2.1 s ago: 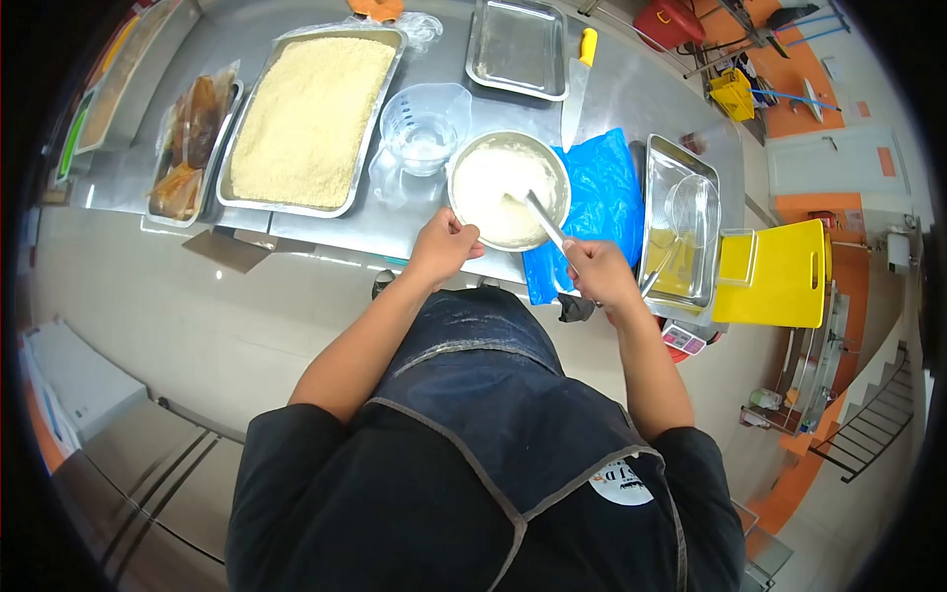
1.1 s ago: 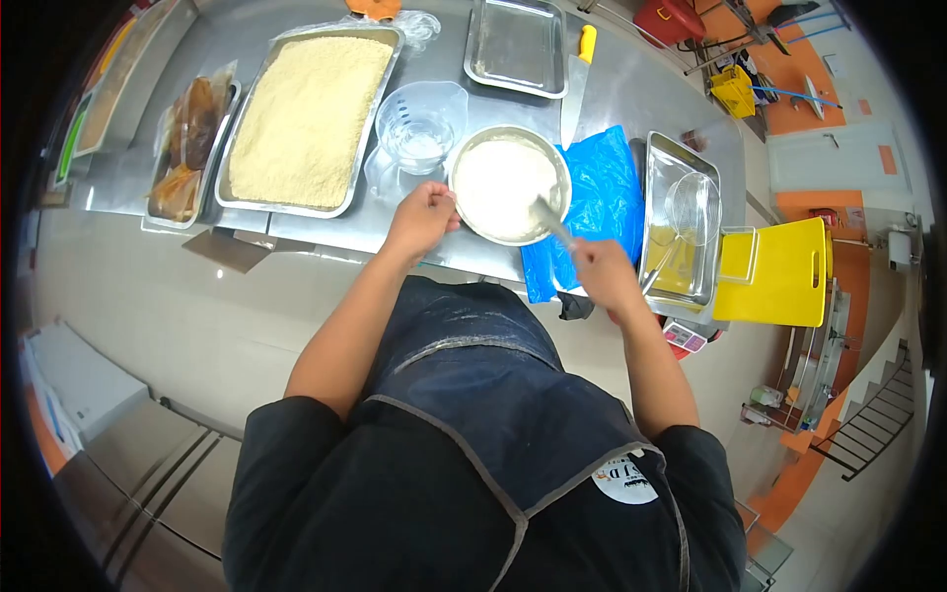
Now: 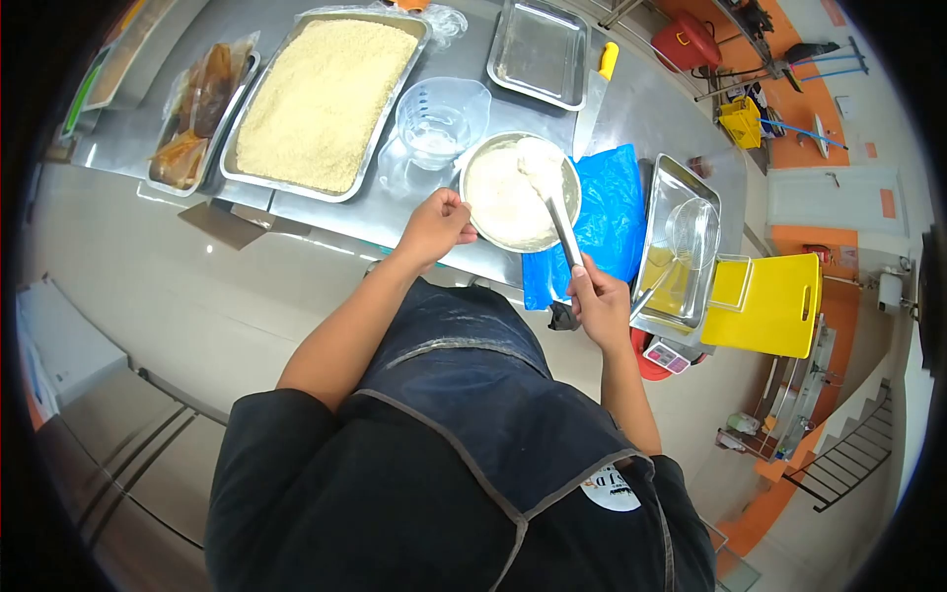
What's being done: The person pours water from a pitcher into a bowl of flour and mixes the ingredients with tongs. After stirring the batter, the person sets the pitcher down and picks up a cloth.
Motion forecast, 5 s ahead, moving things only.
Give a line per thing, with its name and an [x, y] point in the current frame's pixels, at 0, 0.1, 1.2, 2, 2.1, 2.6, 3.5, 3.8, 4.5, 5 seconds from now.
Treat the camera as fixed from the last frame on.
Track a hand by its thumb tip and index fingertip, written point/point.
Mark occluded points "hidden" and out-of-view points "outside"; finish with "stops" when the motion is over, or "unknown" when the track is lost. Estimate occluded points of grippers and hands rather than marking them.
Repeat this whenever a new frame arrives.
metal tongs: [562, 226] [568, 226] [544, 232] [548, 232] [548, 235] [548, 232] [558, 238] [562, 233] [556, 245] [571, 241]
right hand: [578, 268]/[569, 260] [580, 269]/[577, 257] [554, 269]/[572, 249] [559, 268]/[572, 245] [562, 266]/[575, 245] [561, 272]/[574, 252] [577, 285]/[596, 253] [574, 265]/[588, 242] [567, 264]/[566, 262] [584, 253]/[570, 263]

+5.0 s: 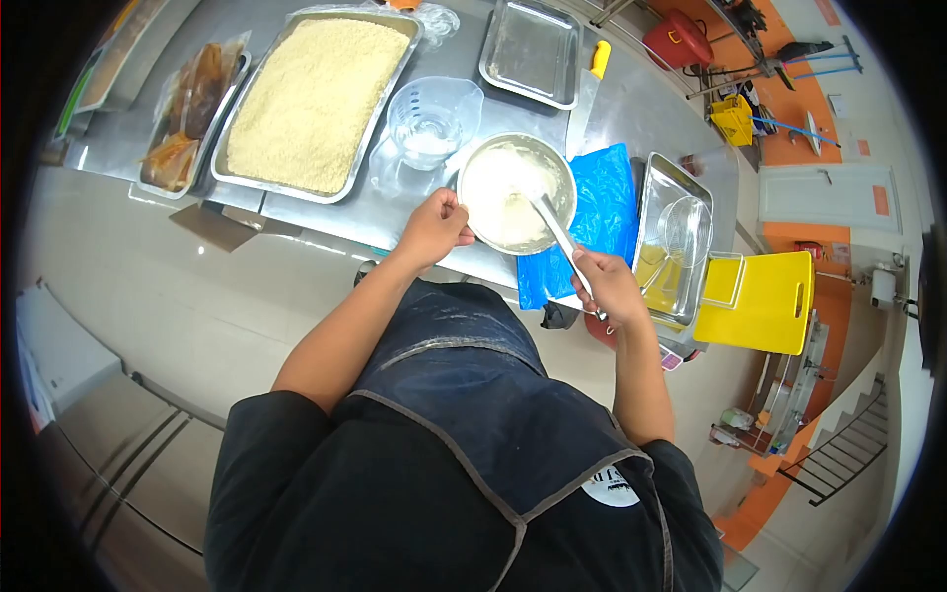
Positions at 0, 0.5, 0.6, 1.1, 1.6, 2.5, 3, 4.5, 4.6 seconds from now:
metal tongs: [564, 241] [556, 248] [548, 250] [544, 251] [539, 255] [550, 251] [542, 258] [555, 222] [564, 227]
right hand: [577, 253]/[562, 263] [570, 261]/[559, 272] [557, 265]/[553, 285] [555, 266]/[553, 283] [555, 268]/[545, 274] [563, 265]/[549, 269] [562, 276]/[553, 286] [574, 245]/[573, 241] [582, 253]/[584, 250]

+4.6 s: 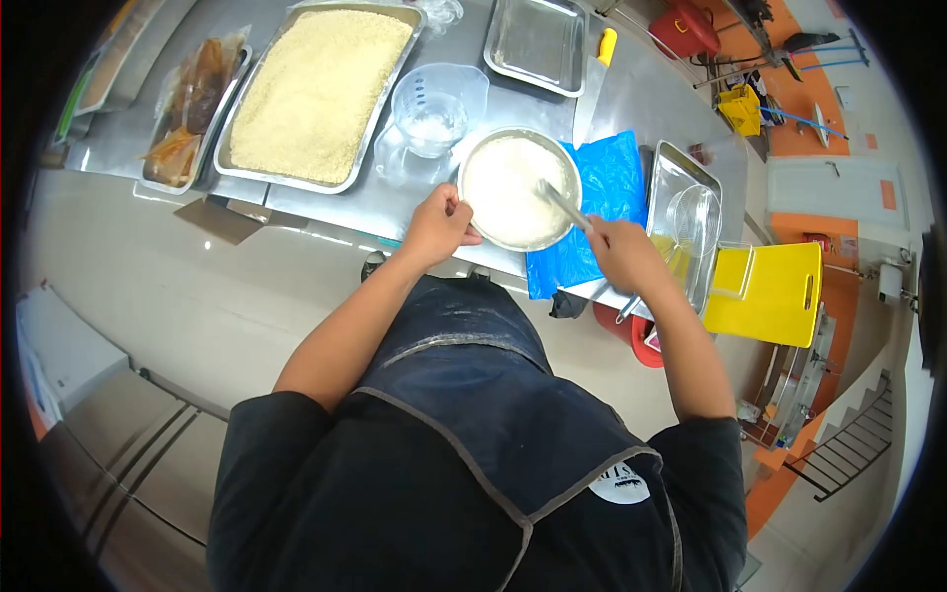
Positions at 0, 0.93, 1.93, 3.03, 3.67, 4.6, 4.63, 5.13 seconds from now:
metal tongs: [573, 215] [561, 237] [576, 213] [568, 205] [583, 228] [547, 227] [556, 216] [546, 236]
left hand: [471, 206]/[466, 209] [472, 220]/[465, 222] [479, 227]/[476, 221] [476, 214]/[473, 209] [475, 217]/[471, 213] [484, 211]/[483, 207] [487, 211]/[485, 207] [492, 220]/[491, 216]
right hand: [591, 241]/[593, 238] [578, 257]/[578, 251] [584, 238]/[580, 236] [583, 222]/[578, 222] [583, 241]/[579, 250] [574, 235]/[568, 251] [575, 228]/[569, 246] [566, 253]/[559, 266]

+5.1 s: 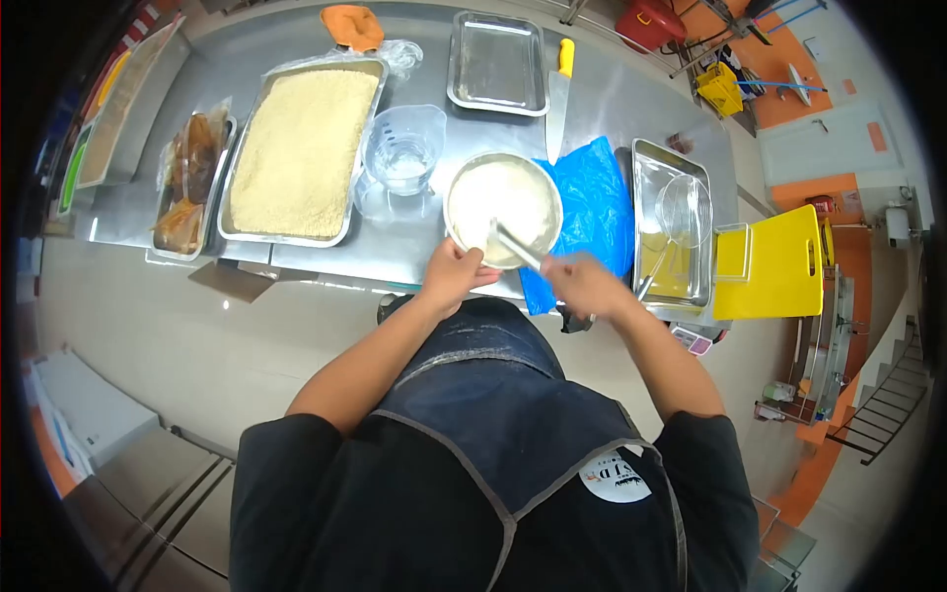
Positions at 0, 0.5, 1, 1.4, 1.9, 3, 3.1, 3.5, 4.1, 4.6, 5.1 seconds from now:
metal tongs: [528, 256] [539, 265] [546, 252] [536, 234] [529, 241] [538, 234] [553, 232] [529, 251] [561, 217] [549, 234] [546, 234]
clear plastic measuring pitcher: [402, 149] [402, 149] [402, 149] [402, 149] [402, 149] [402, 149] [402, 149] [402, 149] [402, 149] [412, 157] [440, 176]
left hand: [477, 249]/[476, 246] [469, 246]/[468, 244] [459, 243]/[458, 239] [477, 248]/[478, 243] [479, 242]/[479, 237] [481, 245]/[481, 236] [466, 240]/[465, 232] [479, 240]/[478, 234] [402, 220]/[378, 217] [372, 152]/[374, 175] [431, 146]/[404, 165]
right hand: [549, 269]/[546, 283] [549, 274]/[555, 280] [561, 263]/[567, 277] [557, 248]/[557, 262] [555, 252]/[554, 264] [557, 249]/[557, 259] [562, 252]/[566, 262] [559, 258]/[554, 272] [589, 274]/[586, 253] [562, 264]/[568, 248] [559, 260]/[561, 254]

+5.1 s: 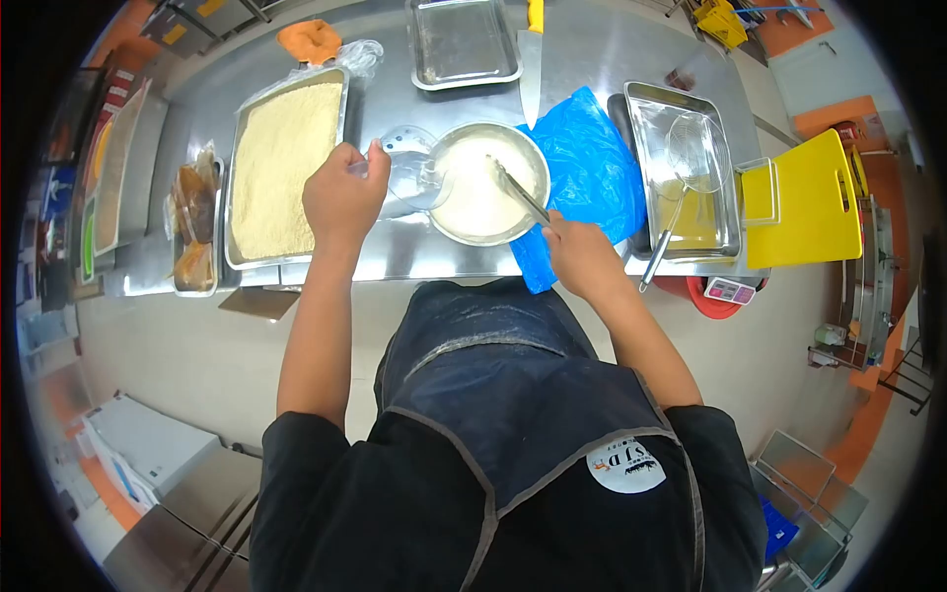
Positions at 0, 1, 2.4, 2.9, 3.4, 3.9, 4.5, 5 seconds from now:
metal tongs: [533, 206] [542, 211] [548, 196] [509, 198] [547, 215] [543, 198] [548, 197] [523, 222]
clear plastic measuring pitcher: [402, 172] [380, 170] [382, 152] stops
left hand: [379, 147]/[360, 172] [334, 160]/[338, 191] [444, 223]/[447, 228] stops
right hand: [551, 232]/[555, 224] [558, 225]/[557, 218] [571, 205]/[578, 200] [529, 212]/[533, 204] [566, 223]/[567, 213] [560, 207]/[567, 207] [567, 205]/[572, 200] [539, 226]/[536, 233]

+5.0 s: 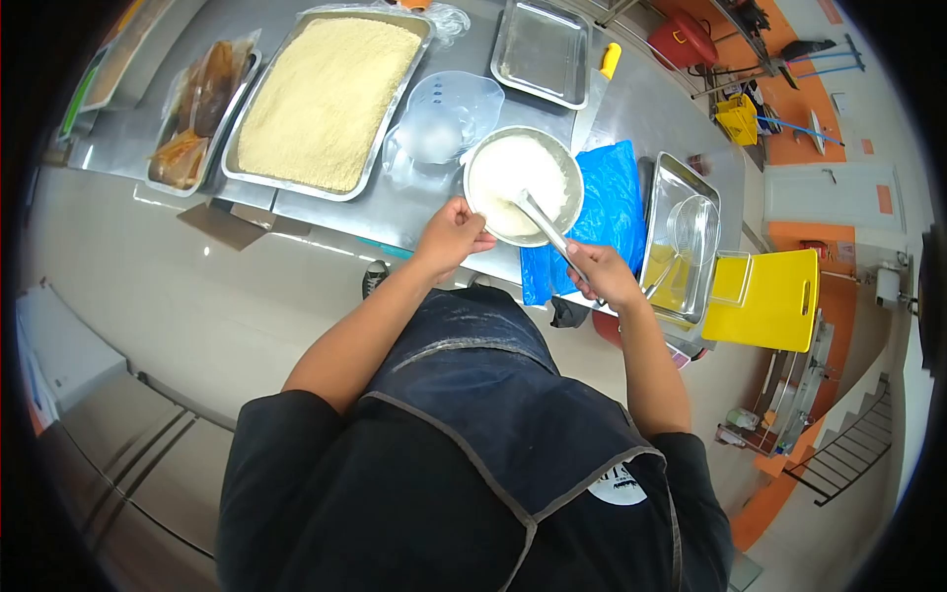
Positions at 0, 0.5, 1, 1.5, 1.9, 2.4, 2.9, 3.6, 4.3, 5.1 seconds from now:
metal tongs: [553, 237] [576, 202] [598, 187] [588, 245] [542, 237] [574, 204] [597, 224] [559, 238] [568, 213] [555, 240]
right hand: [570, 246]/[558, 251] [607, 242]/[608, 221] [634, 206]/[631, 197] [603, 246]/[610, 265] [562, 242]/[543, 252] [604, 235]/[609, 218] [617, 239]/[619, 234] [574, 244]/[570, 270] [582, 232]/[578, 251] [572, 248]/[576, 272]

